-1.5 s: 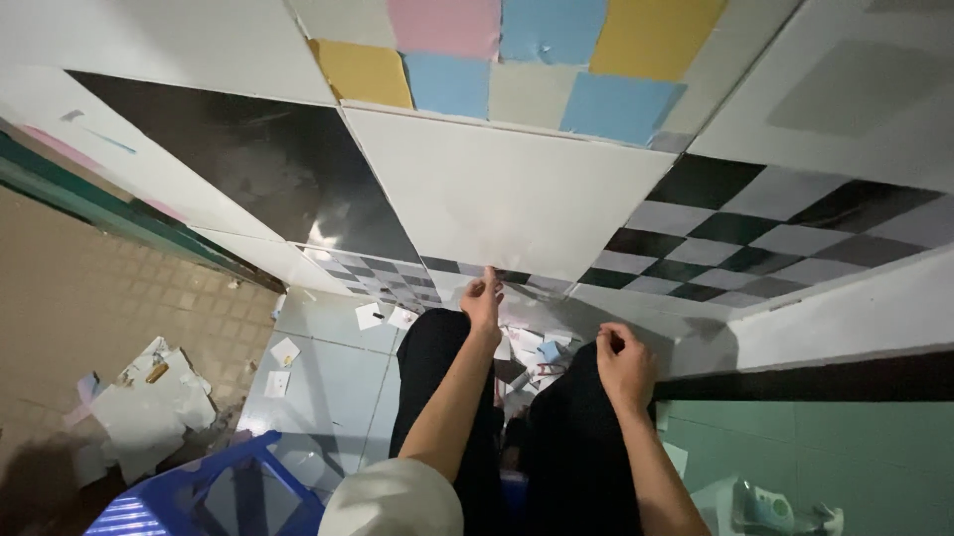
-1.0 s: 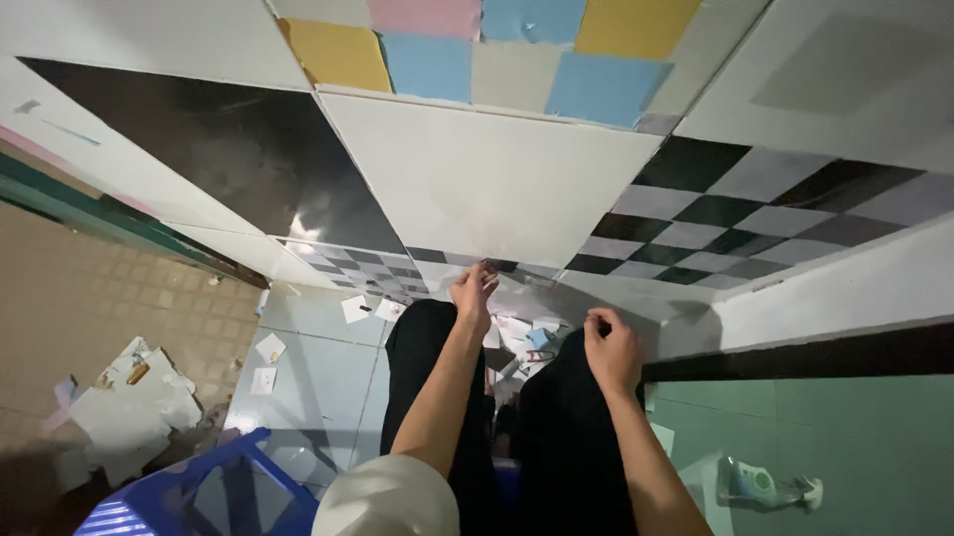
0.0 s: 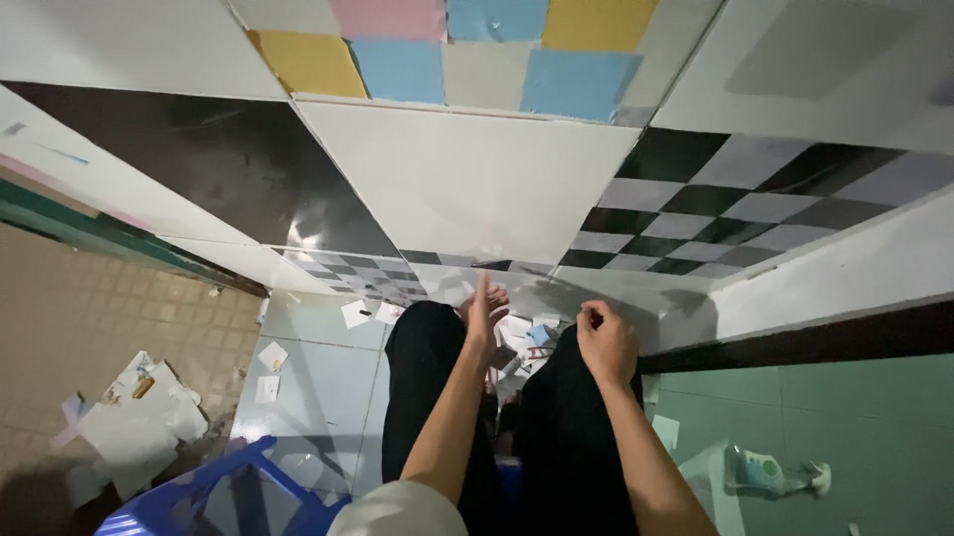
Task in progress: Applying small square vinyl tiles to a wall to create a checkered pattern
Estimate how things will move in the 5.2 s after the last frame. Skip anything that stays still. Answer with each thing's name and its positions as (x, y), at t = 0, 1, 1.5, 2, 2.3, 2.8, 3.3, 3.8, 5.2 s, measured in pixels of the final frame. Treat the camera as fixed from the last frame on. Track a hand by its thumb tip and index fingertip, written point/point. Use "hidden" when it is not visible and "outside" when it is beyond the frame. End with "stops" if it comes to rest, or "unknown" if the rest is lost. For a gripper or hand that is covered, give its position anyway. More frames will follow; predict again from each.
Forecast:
light gray vinyl square: (531, 268) (531, 268) (534, 261) (532, 263) (540, 265) (544, 275) (542, 299) (585, 279) (589, 265)
left hand: (489, 273)/(500, 289) (496, 272)/(497, 276) (502, 273)/(505, 276) (504, 269)/(509, 274) (502, 264)/(509, 271) (538, 302)/(534, 272) (531, 302)/(535, 295) (576, 274)/(572, 273) (577, 261)/(568, 265)
right hand: (587, 312)/(583, 311) (582, 311)/(580, 309) (518, 256)/(528, 273) (520, 264)/(521, 263) (530, 282)/(531, 284) (539, 292)/(539, 297) (526, 294)/(539, 294) (599, 278)/(602, 277) (598, 267)/(610, 271)

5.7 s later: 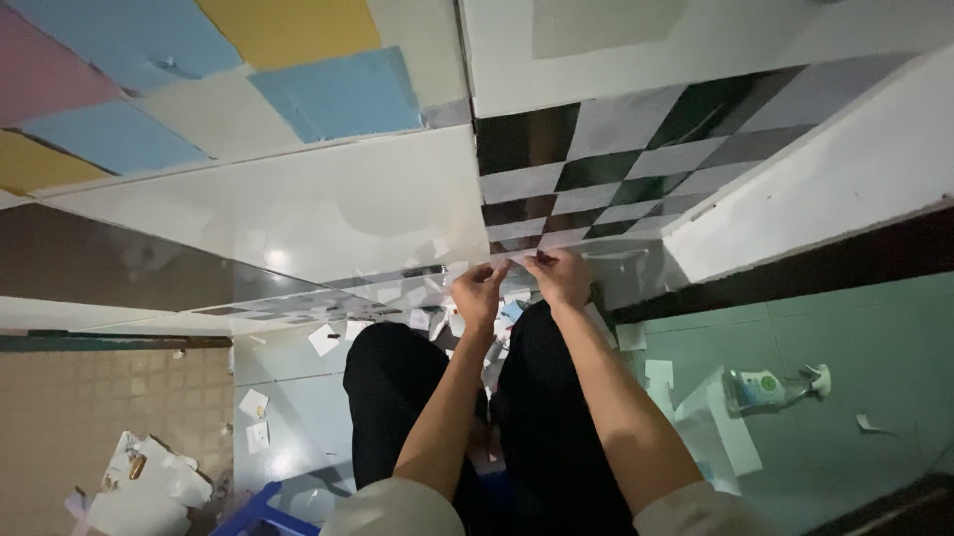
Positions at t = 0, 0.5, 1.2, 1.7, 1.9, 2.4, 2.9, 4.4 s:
left hand: (510, 261)/(500, 266) (503, 264)/(494, 268) (490, 323)/(486, 323) (392, 266)/(412, 282) (396, 263)/(411, 275) (397, 265)/(406, 276) (403, 261)/(411, 272) (412, 266)/(411, 273)
right hand: (526, 257)/(537, 272) (536, 257)/(537, 269) (535, 259)/(532, 261) (506, 300)/(500, 282) (514, 303)/(506, 291) (507, 302)/(505, 295) (507, 310)/(505, 302) (498, 304)/(497, 300)

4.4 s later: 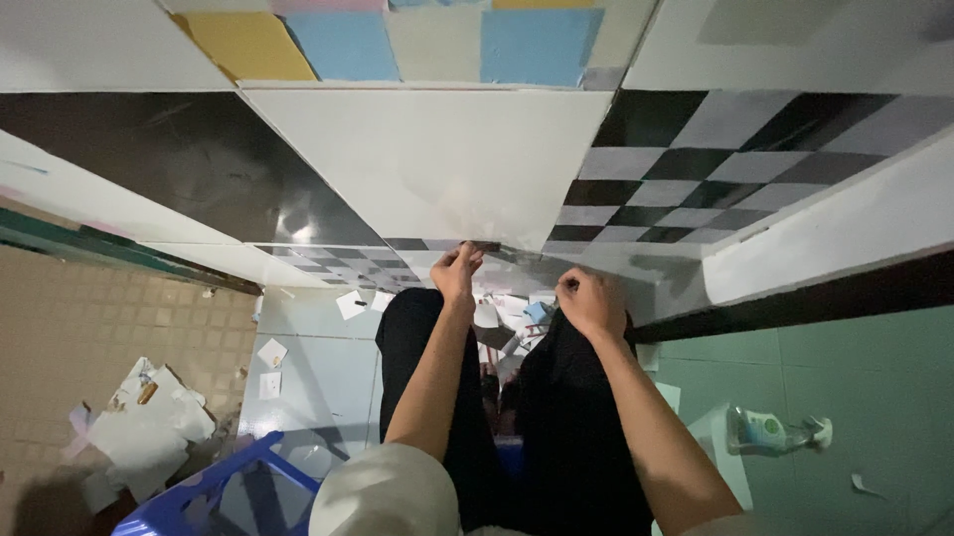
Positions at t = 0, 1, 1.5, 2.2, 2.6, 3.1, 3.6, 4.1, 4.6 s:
black vinyl square: (484, 247) (487, 248) (487, 248) (484, 256) (486, 261) (508, 307) (569, 266) (596, 255) (605, 246)
left hand: (474, 242)/(470, 249) (474, 243)/(463, 249) (479, 245)/(474, 243) (490, 262)/(469, 260) (488, 267)/(470, 271) (507, 307)/(491, 308) (549, 253)/(540, 264) (581, 260)/(573, 249) (586, 247)/(582, 247)
right hand: (563, 285)/(561, 283) (563, 286)/(561, 288) (565, 285)/(561, 288) (556, 288)/(570, 250) (571, 283)/(595, 251) (568, 293)/(563, 271) (573, 269)/(574, 257) (607, 251)/(610, 254) (611, 244)/(615, 260)

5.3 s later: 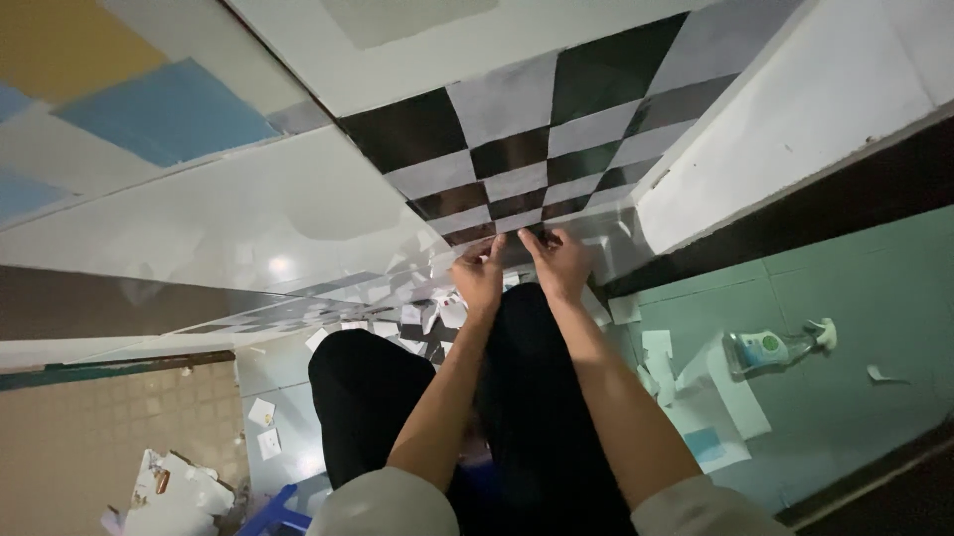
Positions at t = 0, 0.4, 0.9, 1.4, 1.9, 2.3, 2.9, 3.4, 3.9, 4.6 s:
left hand: (503, 237)/(498, 240) (503, 238)/(497, 244) (508, 245)/(503, 247) (510, 247)/(504, 248) (499, 308)/(490, 306) (347, 299)/(345, 297) (344, 281)/(347, 280) (341, 282)/(347, 281) (341, 283)/(345, 281) (353, 291)/(342, 282)
right hand: (522, 230)/(540, 242) (523, 228)/(544, 242) (529, 233)/(546, 237) (546, 235)/(562, 237) (511, 242)/(518, 267) (490, 282)/(489, 260) (477, 314)/(488, 310) (472, 316)/(485, 311) (475, 309)/(491, 305) (479, 313)/(493, 309)

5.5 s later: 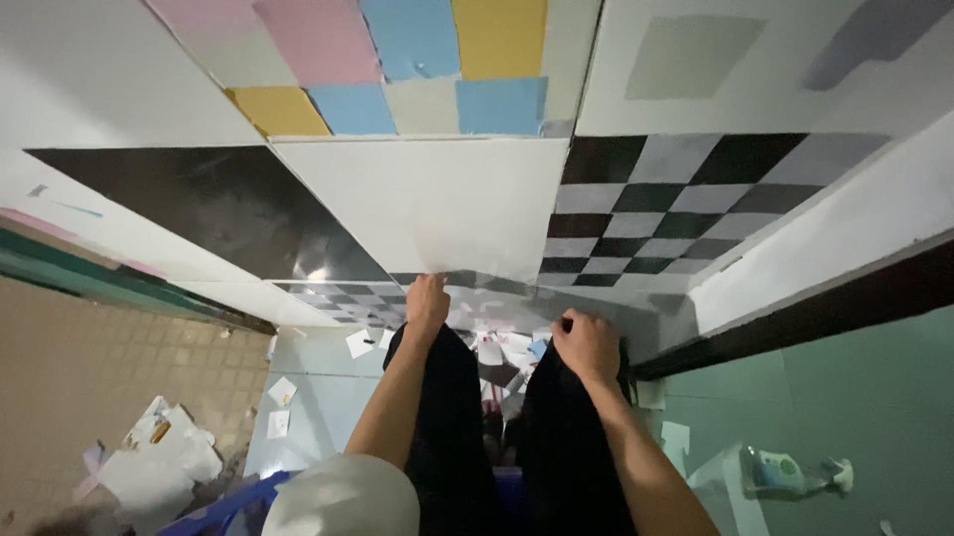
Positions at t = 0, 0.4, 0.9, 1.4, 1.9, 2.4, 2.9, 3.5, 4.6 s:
light gray vinyl square: (458, 278) (454, 281) (461, 285) (554, 288) (652, 291) (644, 280) stops
left hand: (437, 290)/(442, 288) (451, 305)/(451, 303) (465, 306)/(455, 303) (535, 306)/(525, 299) (631, 303)/(615, 280) (619, 286)/(614, 284) (628, 276)/(620, 280) (622, 279)/(613, 288) (605, 294)/(597, 299)
right hand: (554, 323)/(566, 322) (560, 319)/(568, 323) (563, 315)/(569, 319) (561, 299)/(572, 285) (662, 300)/(658, 305) (654, 289)/(658, 292) (653, 279)/(660, 282) (651, 274)/(656, 286) (644, 269)/(647, 276)

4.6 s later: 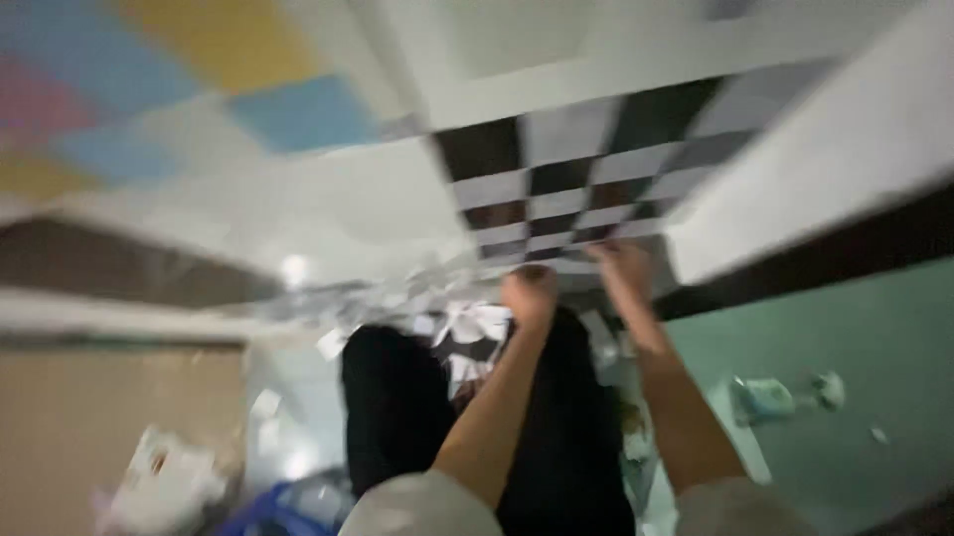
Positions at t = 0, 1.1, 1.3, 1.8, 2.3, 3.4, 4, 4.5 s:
light gray vinyl square: (587, 246) (548, 261) stops
left hand: (552, 271)/(545, 277) (356, 279)/(354, 280) (355, 276)/(351, 282) (359, 276)/(355, 279) (359, 282)/(351, 284) (358, 282)/(356, 288) (361, 277)/(359, 280) (361, 278)/(362, 279)
right hand: (585, 241)/(592, 247) (480, 359)/(481, 352) stops

